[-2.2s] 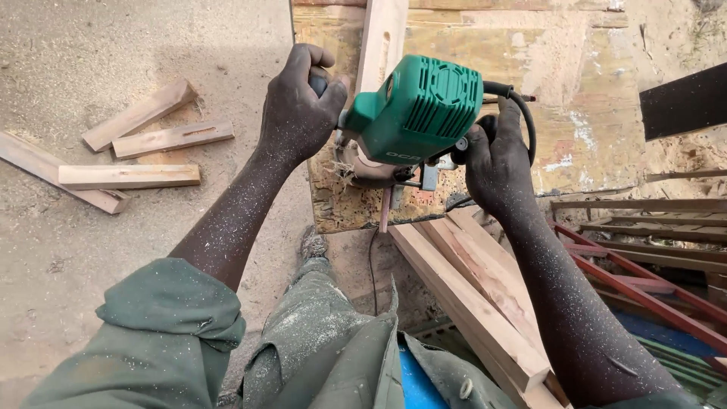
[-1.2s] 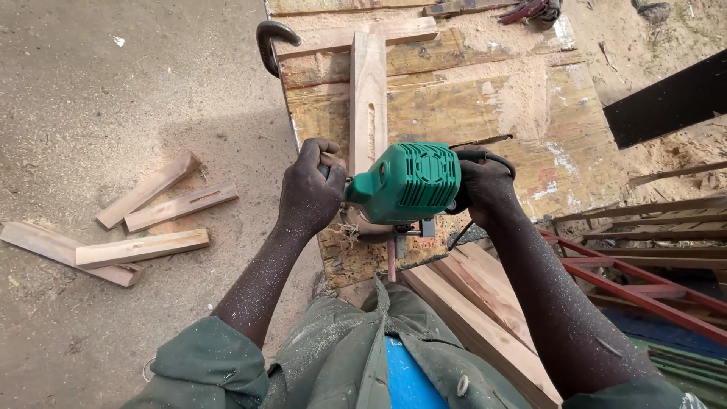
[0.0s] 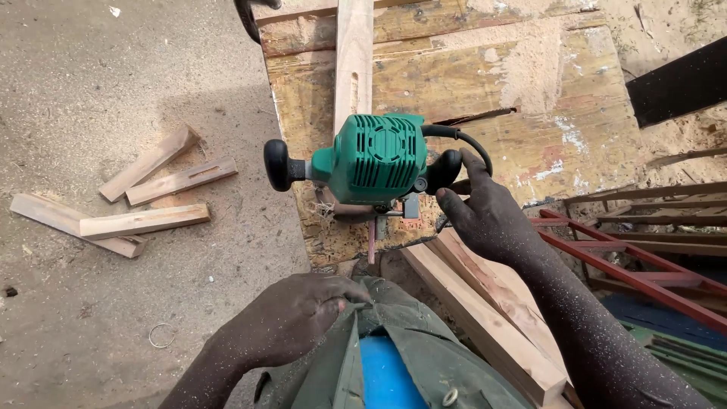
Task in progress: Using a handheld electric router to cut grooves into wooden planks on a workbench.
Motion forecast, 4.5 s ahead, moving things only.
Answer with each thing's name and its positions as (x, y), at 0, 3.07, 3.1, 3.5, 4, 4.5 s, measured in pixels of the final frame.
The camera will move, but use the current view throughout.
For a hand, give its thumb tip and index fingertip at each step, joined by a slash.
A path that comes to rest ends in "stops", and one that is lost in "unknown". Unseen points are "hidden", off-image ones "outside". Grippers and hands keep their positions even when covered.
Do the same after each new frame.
left hand: (351, 306)/(369, 307) (487, 408)/(483, 387) outside/(485, 394) (425, 302)/(412, 296) (435, 318)/(427, 327) (438, 300)/(432, 314)

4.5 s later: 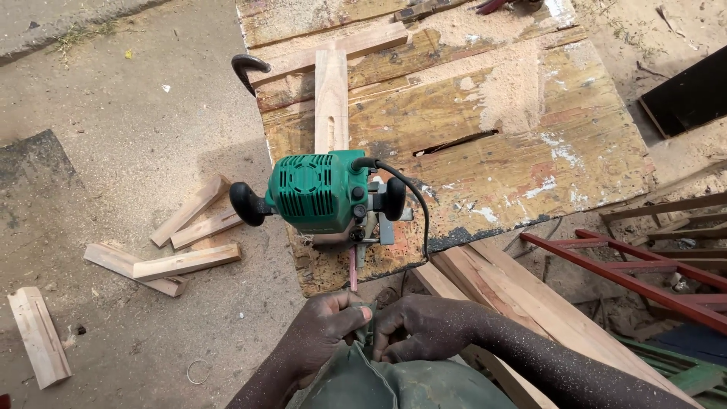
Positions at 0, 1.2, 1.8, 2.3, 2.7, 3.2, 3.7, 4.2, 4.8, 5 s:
left hand: (370, 309)/(367, 322) (393, 331)/(370, 336) (404, 347)/(393, 346) (377, 317)/(368, 328) (379, 322)/(357, 326) (387, 343)/(368, 338) (376, 350)/(366, 351) (377, 347)/(373, 340) (359, 372)/(366, 357) (350, 381)/(361, 384)
right hand: (383, 356)/(372, 360) (403, 341)/(405, 342) (402, 343)/(414, 335) (391, 338)/(394, 344) (391, 334)/(394, 338) (391, 343)/(392, 329) (376, 351)/(381, 346) (375, 339)/(379, 341) (365, 341)/(374, 330) (352, 309)/(373, 241)

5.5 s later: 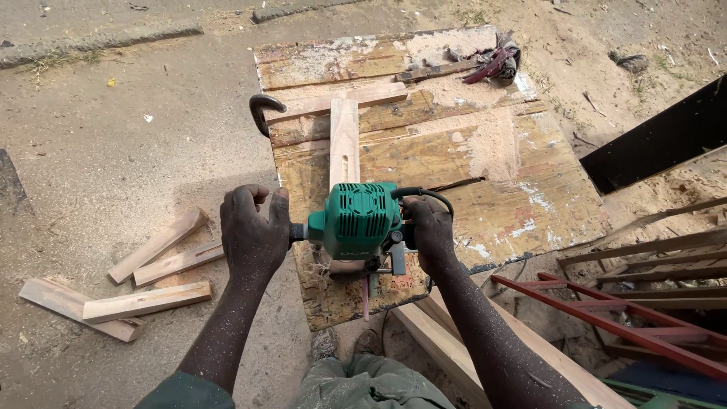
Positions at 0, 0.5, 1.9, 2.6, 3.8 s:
green electric router: (358, 224) (362, 225) (365, 242) (375, 254) (343, 237)
grooved wooden plank: (344, 169) (344, 169) (344, 169) (320, 175) (316, 200)
left hand: (279, 191)/(271, 198) (287, 193)/(289, 204) (296, 208)/(295, 214) (333, 173)/(294, 143) (272, 244)/(288, 246)
right hand: (407, 197)/(403, 211) (408, 201)/(406, 208) (401, 205)/(401, 208) (398, 199)/(398, 209) (391, 221)/(401, 232)

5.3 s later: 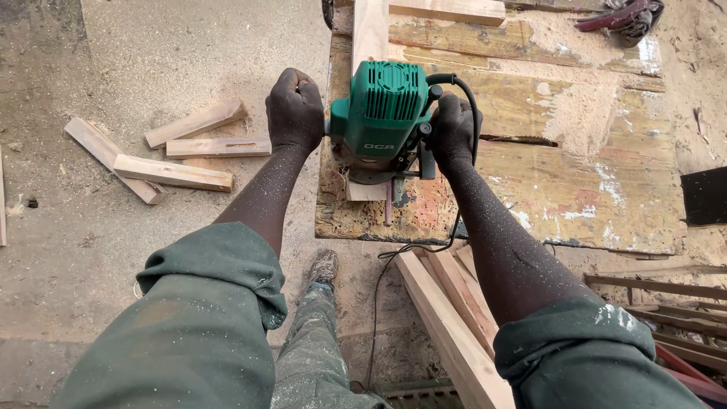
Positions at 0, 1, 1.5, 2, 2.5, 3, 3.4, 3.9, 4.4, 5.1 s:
green electric router: (382, 119) (378, 148) (380, 152) (378, 132) (381, 97) (383, 62) (385, 37) (389, 9) (391, 2) (387, 41)
left hand: (300, 84)/(307, 94) (293, 116)/(304, 126) (299, 120)/(308, 126) (302, 95)/(312, 101) (307, 60)/(315, 67) (310, 23)/(317, 31) (309, 1)/(314, 13) outside outside (317, 12)/(324, 21)
right hand: (445, 100)/(439, 123) (443, 136)/(437, 148) (441, 135)/(436, 148) (443, 116)/(436, 128) (444, 83)/(438, 99) (446, 47)/(440, 64) (442, 24)/(442, 43) outside/(425, 5) outside (429, 29)/(429, 41)

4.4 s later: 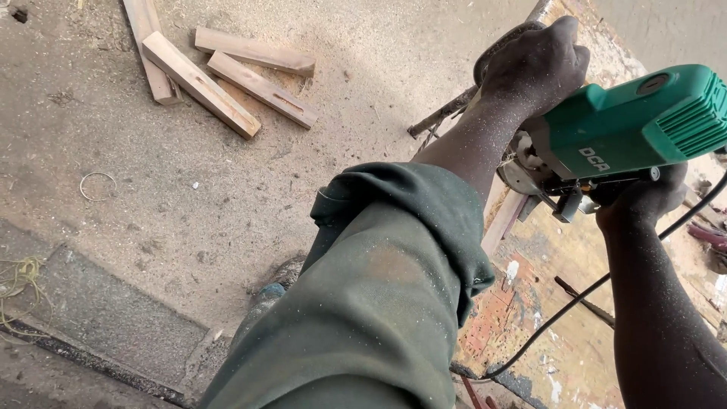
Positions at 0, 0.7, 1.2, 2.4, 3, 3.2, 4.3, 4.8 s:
green electric router: (613, 131) (604, 183) (562, 295) (534, 302) (525, 286) (530, 283) (536, 255) (561, 222)
left hand: (575, 48)/(564, 49) (549, 96)/(544, 109) (507, 200)/(501, 200) (469, 221)/(474, 219) (461, 203)/(467, 211) (464, 205)/(469, 211) (492, 170)/(488, 176) (517, 136)/(510, 143)
right hand: (668, 154)/(659, 154) (668, 211)/(648, 215) (625, 308)/(604, 304) (565, 287)/(562, 289) (565, 274)/(565, 280) (560, 269)/(560, 276) (594, 269)/(588, 271) (633, 239)/(617, 232)

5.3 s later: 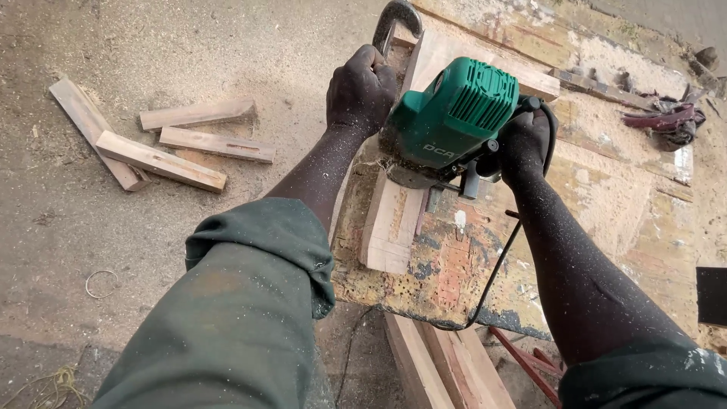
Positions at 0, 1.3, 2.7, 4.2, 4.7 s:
green electric router: (452, 122) (462, 72) (443, 218) (451, 222) (430, 244)
left hand: (377, 66)/(376, 77) (388, 23)/(387, 29) (356, 167)/(363, 171) (369, 167)/(350, 161) (341, 195)/(349, 195)
right hand: (525, 114)/(510, 108) (514, 62)/(507, 72) (508, 200)/(497, 202) (481, 219)/(472, 219) (471, 222)/(462, 221)

